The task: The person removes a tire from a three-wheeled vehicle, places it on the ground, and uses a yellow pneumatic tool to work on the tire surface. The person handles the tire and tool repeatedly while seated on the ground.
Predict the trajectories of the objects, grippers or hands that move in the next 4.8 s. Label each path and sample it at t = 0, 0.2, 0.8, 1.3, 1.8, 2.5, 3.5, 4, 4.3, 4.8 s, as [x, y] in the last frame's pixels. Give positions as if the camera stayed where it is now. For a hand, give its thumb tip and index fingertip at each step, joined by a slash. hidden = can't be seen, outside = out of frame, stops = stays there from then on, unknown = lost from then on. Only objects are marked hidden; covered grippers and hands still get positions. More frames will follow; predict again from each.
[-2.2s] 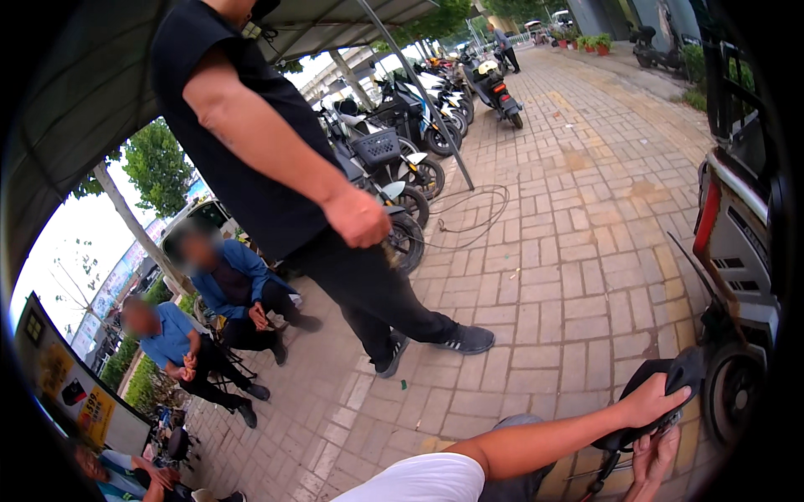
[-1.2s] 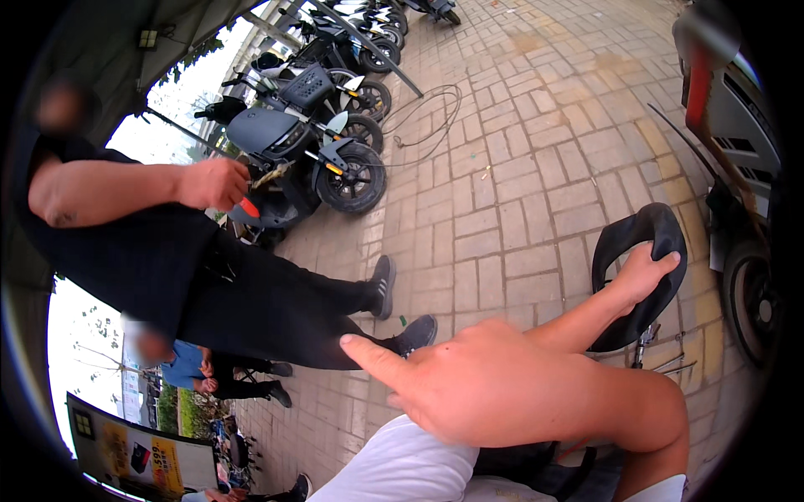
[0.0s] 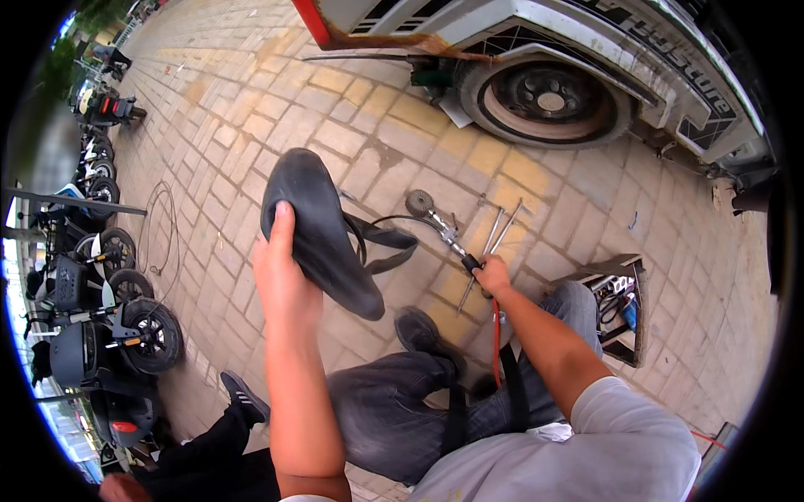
black rubber inner tube: [324, 236] [300, 244] [345, 244] [428, 195] [409, 206] [401, 215] [395, 203] [371, 156] [357, 149] [351, 132]
air inflator with gauge and hose: [442, 228] [428, 220] [475, 232] [507, 253] [505, 250] [508, 255] [506, 261] stops
left hand: [279, 204]/[307, 200] [282, 222]/[308, 247] [343, 208]/[366, 213] [403, 148]/[416, 158] [394, 151]/[409, 158] [393, 163]/[407, 176] [389, 186]/[398, 183] [458, 273]/[412, 208] [465, 287]/[408, 215] [475, 314]/[408, 233]
right hand: [474, 271]/[481, 261] [438, 249]/[451, 233] [476, 245]/[471, 234] [496, 270]/[499, 274] [499, 266]/[503, 269] [502, 270]/[509, 268] [500, 275]/[508, 275] stops

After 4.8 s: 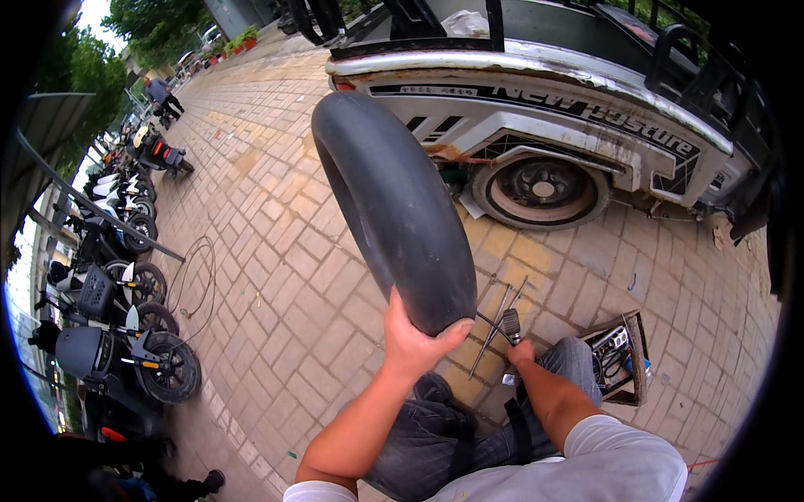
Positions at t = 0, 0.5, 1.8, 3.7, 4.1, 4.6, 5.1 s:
black rubber inner tube: [396, 213] [309, 264] [408, 293] [445, 279] [449, 283] [452, 285] [443, 293]
air inflator with gauge and hose: [513, 333] [504, 350] stops
yellow rotary grinder: hidden hidden [614, 385] hidden [495, 337] [490, 340] [499, 325]
left hand: [469, 324]/[427, 275] [484, 410]/[464, 369] [427, 287]/[422, 276] [423, 249]/[429, 258] [445, 255]/[436, 260] [454, 269]/[440, 271] [464, 301]/[430, 272]
right hand: [508, 347]/[518, 345] [498, 362]/[511, 355] [442, 334]/[456, 298] unknown

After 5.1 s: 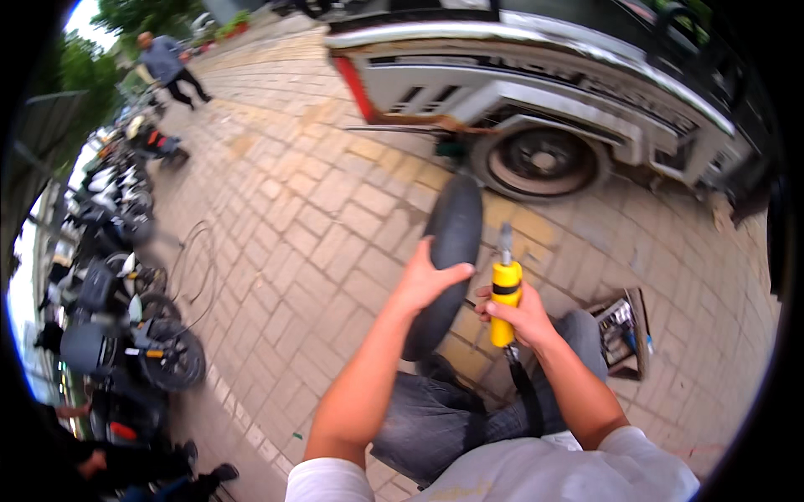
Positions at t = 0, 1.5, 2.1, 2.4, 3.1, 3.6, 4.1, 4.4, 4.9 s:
black rubber inner tube: [446, 264] [471, 294] stops
yellow rotary grinder: [505, 295] [615, 350] hidden hidden hidden hidden hidden hidden [613, 353]
left hand: [469, 269]/[434, 240] [491, 200]/[500, 198] [605, 368]/[605, 356] [604, 367]/[607, 355] [589, 366]/[585, 349] [562, 302]/[553, 291] [548, 317]/[540, 304] [548, 318]/[540, 306] [519, 329]/[513, 309]
right hand: [490, 306]/[493, 283] [574, 323]/[579, 310] [621, 364]/[623, 357] [612, 369]/[615, 362] [604, 393]/[607, 385] [666, 388]/[672, 373] unknown

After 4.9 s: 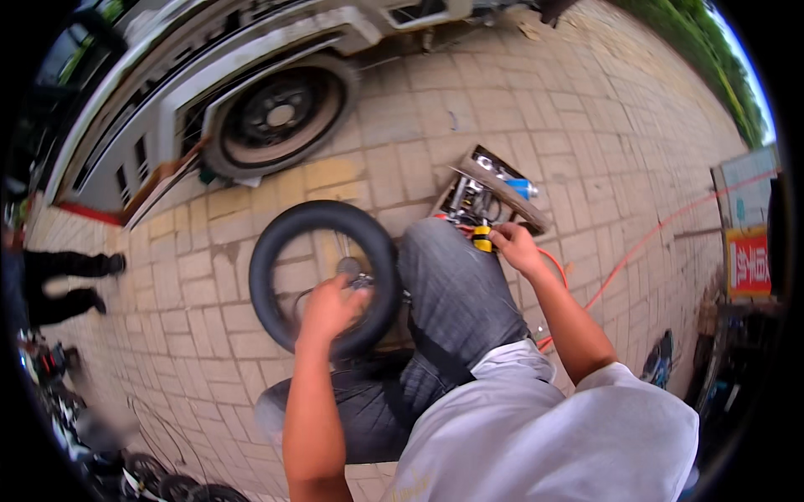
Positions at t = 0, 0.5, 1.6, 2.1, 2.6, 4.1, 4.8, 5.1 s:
black rubber inner tube: [325, 277] [323, 282] [275, 262] [282, 290] [275, 282] [286, 283] stops
yellow rotary grinder: [482, 236] [479, 239] [371, 292] [328, 330] [359, 311] [357, 284] [359, 277] [359, 277]
left hand: [365, 293]/[348, 277] [389, 304]/[354, 283] [292, 327]/[266, 269] [309, 344]/[271, 288] [295, 309]/[264, 275] [325, 294]/[284, 264] [323, 298]/[283, 264] [326, 305]/[286, 264]
right hand: [488, 234]/[490, 231] [476, 253]/[490, 245] [394, 308]/[370, 277] [363, 337]/[329, 298] [358, 295]/[352, 282] [371, 285]/[354, 253] stops

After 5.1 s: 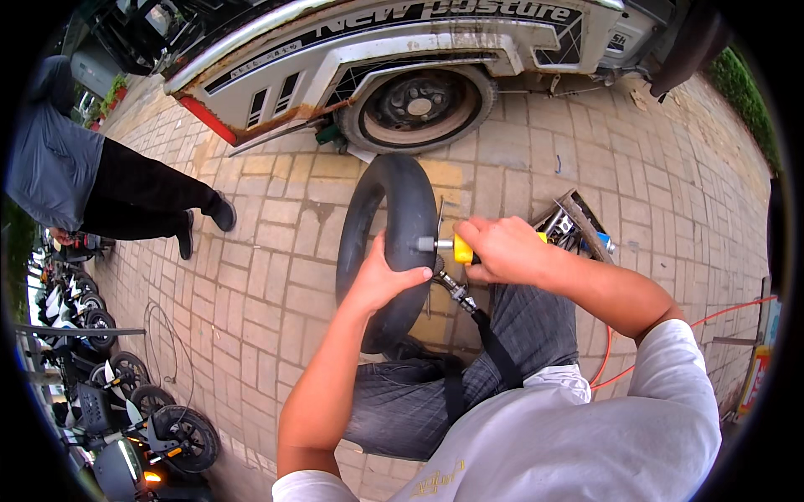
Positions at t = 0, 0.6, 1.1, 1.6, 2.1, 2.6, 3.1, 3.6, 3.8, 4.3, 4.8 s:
black rubber inner tube: [388, 251] [385, 247] [370, 248] [367, 242] [376, 237] [373, 237] [370, 238] [367, 236] stops
yellow rotary grinder: [482, 248] [480, 253] [481, 238] [482, 221] [483, 229] [481, 229] [482, 230] [480, 230] [477, 223] [478, 229] [475, 231]
left hand: [429, 272]/[399, 229] [425, 267]/[391, 224] [432, 259]/[393, 216] [430, 253]/[386, 214] [421, 260]/[384, 216] stops
right hand: [474, 263]/[471, 233] [473, 268]/[470, 237] [487, 256]/[475, 223] [487, 243]/[471, 208] [476, 249]/[474, 222] [474, 245]/[471, 219] [478, 239]/[473, 218] [476, 239]/[469, 219] [473, 236]/[468, 217] stops

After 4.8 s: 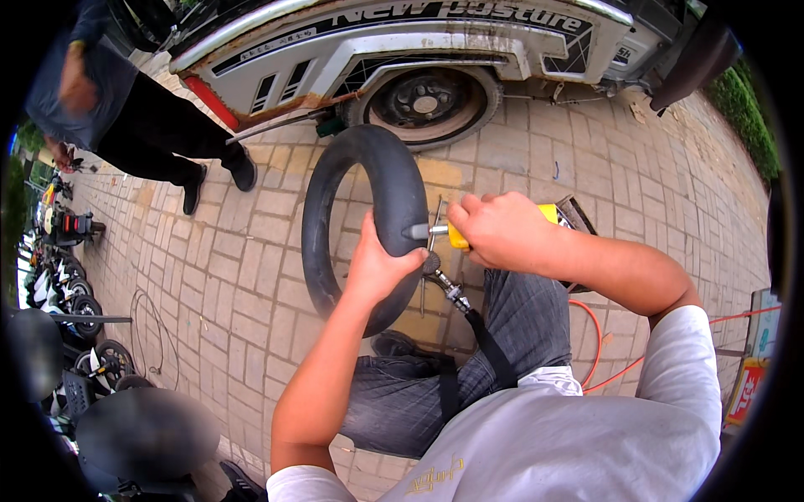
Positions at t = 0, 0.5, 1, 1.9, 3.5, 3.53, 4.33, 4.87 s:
black rubber inner tube: [366, 228] [365, 227] [361, 223] [355, 242] [359, 243] [359, 243] [362, 226] [362, 224]
yellow rotary grinder: [481, 228] [481, 226] [478, 226] [480, 206] [473, 194] [472, 193] [482, 202] [482, 198]
left hand: [424, 253]/[385, 209] [424, 253]/[382, 206] [421, 249]/[380, 203] [429, 246]/[384, 203] [427, 237]/[385, 198] [426, 235]/[382, 196] [412, 242]/[366, 198] [418, 244]/[367, 198]
right hand: [477, 230]/[473, 215] [478, 229]/[473, 214] [474, 228]/[468, 213] [491, 222]/[471, 192] [491, 211]/[467, 181] [491, 208]/[467, 176] [458, 222]/[468, 194] [464, 222]/[463, 188]

